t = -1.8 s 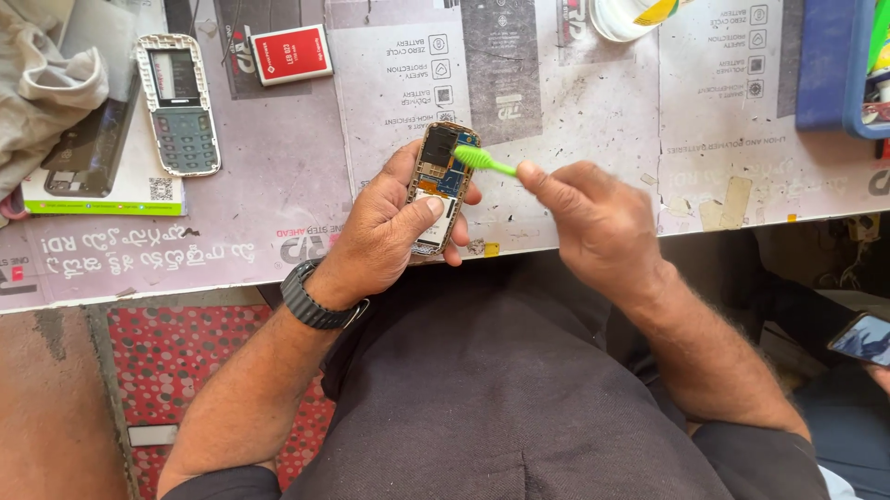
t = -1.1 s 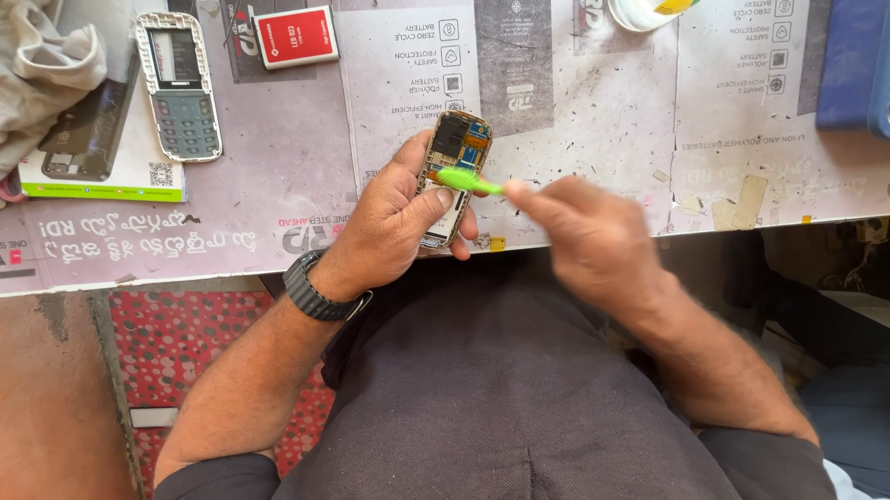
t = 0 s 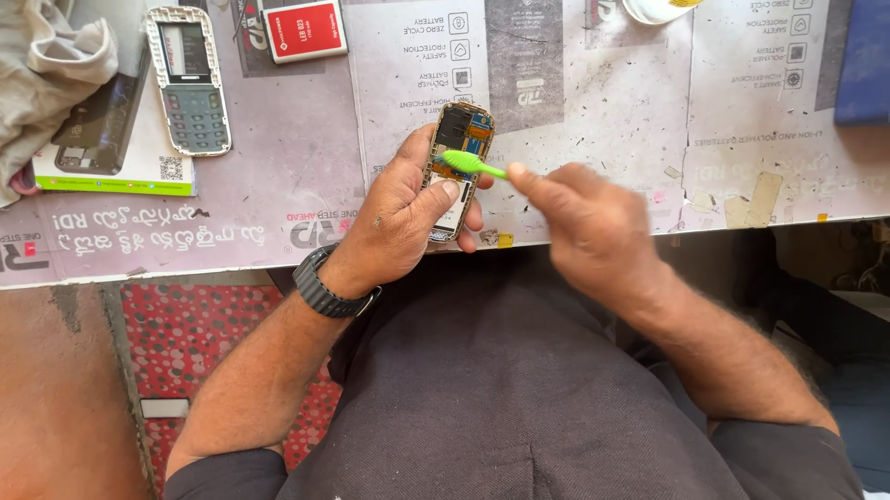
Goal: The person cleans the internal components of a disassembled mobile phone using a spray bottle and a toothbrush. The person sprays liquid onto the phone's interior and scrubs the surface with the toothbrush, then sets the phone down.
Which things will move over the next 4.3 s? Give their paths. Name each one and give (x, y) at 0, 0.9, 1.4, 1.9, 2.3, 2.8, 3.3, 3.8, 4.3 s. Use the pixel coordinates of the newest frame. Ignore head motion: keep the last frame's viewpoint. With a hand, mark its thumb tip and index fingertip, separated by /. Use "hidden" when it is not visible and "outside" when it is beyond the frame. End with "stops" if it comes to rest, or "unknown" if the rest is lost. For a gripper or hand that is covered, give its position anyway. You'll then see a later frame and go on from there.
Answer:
green and purple toothbrush: (496, 172) (487, 181) (484, 176) (476, 189) (495, 182) (474, 180) (485, 183) (483, 179) (484, 190)
left hand: (453, 184)/(468, 126) (464, 202)/(460, 97) stops
right hand: (547, 198)/(507, 168) (533, 200)/(498, 177) (531, 195)/(496, 169) (529, 197)/(494, 175) (534, 191)/(505, 168) (534, 196)/(498, 177) stops

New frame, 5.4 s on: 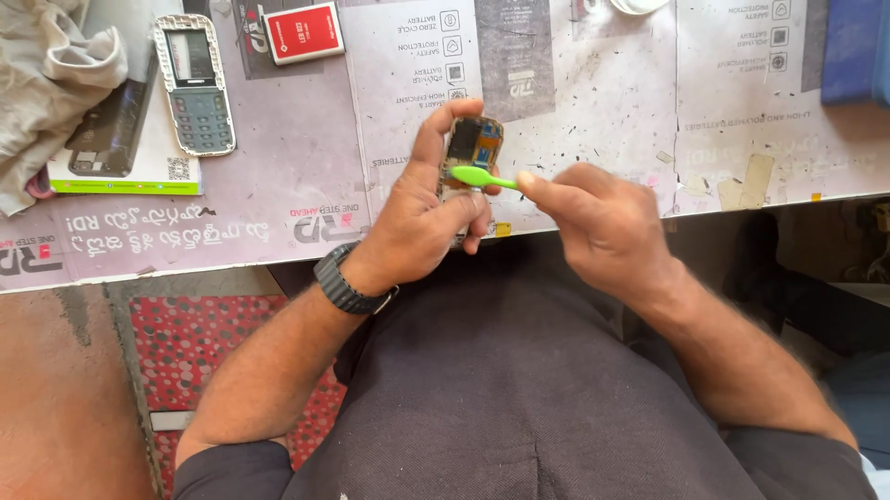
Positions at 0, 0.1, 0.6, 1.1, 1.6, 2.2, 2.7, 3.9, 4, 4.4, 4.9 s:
left hand: (475, 194)/(473, 97) (481, 200)/(478, 101) (488, 202)/(492, 99) (487, 199)/(485, 97) (487, 200)/(488, 96) (488, 201)/(487, 96) (488, 201)/(487, 95) (478, 207)/(486, 95) (478, 208)/(487, 98) (475, 202)/(483, 92) (476, 201)/(481, 92)
right hand: (542, 195)/(515, 176) (545, 197)/(519, 176) (560, 204)/(522, 181) (564, 205)/(528, 187) (560, 207)/(533, 187) (551, 202)/(527, 180) (546, 201)/(522, 177) stops

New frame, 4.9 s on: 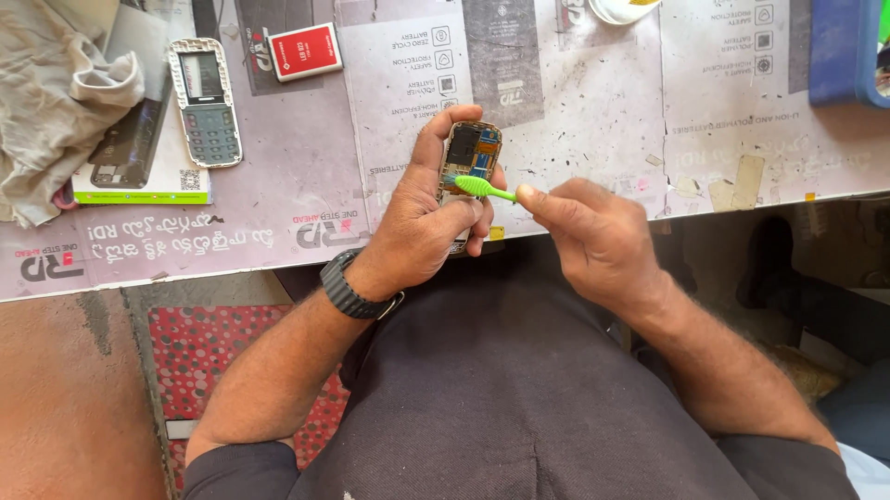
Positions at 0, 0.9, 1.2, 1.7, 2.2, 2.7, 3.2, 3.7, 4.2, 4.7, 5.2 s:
opened phone body with circuit board: (469, 169) (463, 169) (474, 169) (474, 168) (474, 165) (456, 181) (456, 187) (454, 184) (453, 176) (458, 186) (465, 197)
green and purple toothbrush: (505, 194) (500, 196) (498, 191) (499, 193) (512, 187) (601, 154) (690, 113) stops
left hand: (472, 207)/(474, 104) (470, 204)/(470, 102) (476, 209)/(480, 106) (472, 209)/(479, 103) (477, 208)/(482, 103) (463, 206)/(462, 101) (432, 170)/(475, 121) (401, 147)/(471, 120) (412, 148)/(470, 122) (415, 145)/(477, 123) (422, 151)/(480, 119)
right hand: (540, 207)/(512, 188) (537, 209)/(515, 190) (538, 205)/(515, 181) (541, 207)/(514, 189) (547, 207)/(521, 186) (624, 173)/(606, 153) (597, 174)/(624, 141) (475, 229)/(494, 175) (454, 234)/(454, 201) (470, 217)/(479, 197) (492, 167)/(491, 113)

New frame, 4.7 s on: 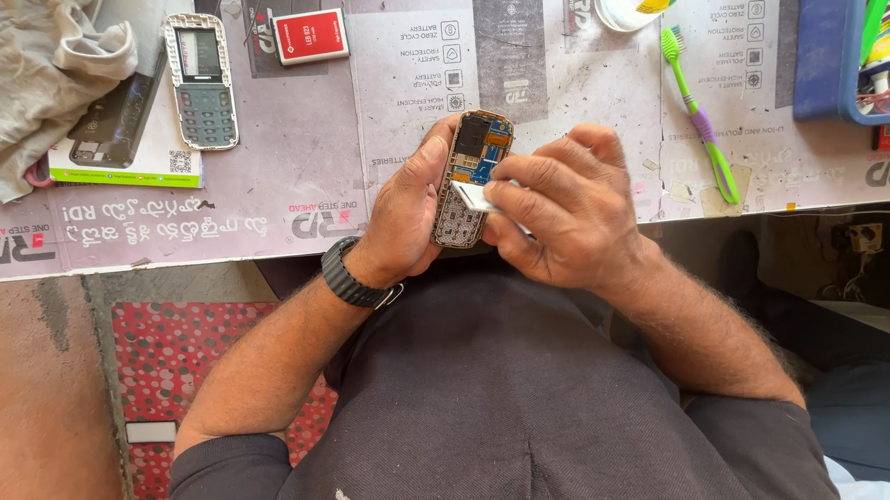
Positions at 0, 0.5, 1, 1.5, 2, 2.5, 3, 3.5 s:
opened phone body with circuit board: (471, 178) (477, 190) (478, 164) (450, 140) (287, 109) (376, 103) (424, 81) (428, 77)
red phone battery: (311, 36) (311, 36) (311, 36) (311, 36) (325, 44) (445, 133) (433, 112) (422, 101)
left hand: (430, 134)/(490, 117) (440, 140)/(493, 113) (472, 177)/(465, 108) (457, 173)/(432, 123) (289, 132)/(282, 97) (345, 97)/(372, 68) (389, 68)/(429, 52) (395, 63)/(436, 50)
right hand: (484, 209)/(495, 189) (506, 160)/(506, 107) (508, 138)/(498, 104) (475, 106)/(465, 86) (328, 59)/(333, 11) (478, 123)/(464, 111) (456, 111)/(469, 73) (435, 96)/(445, 66)

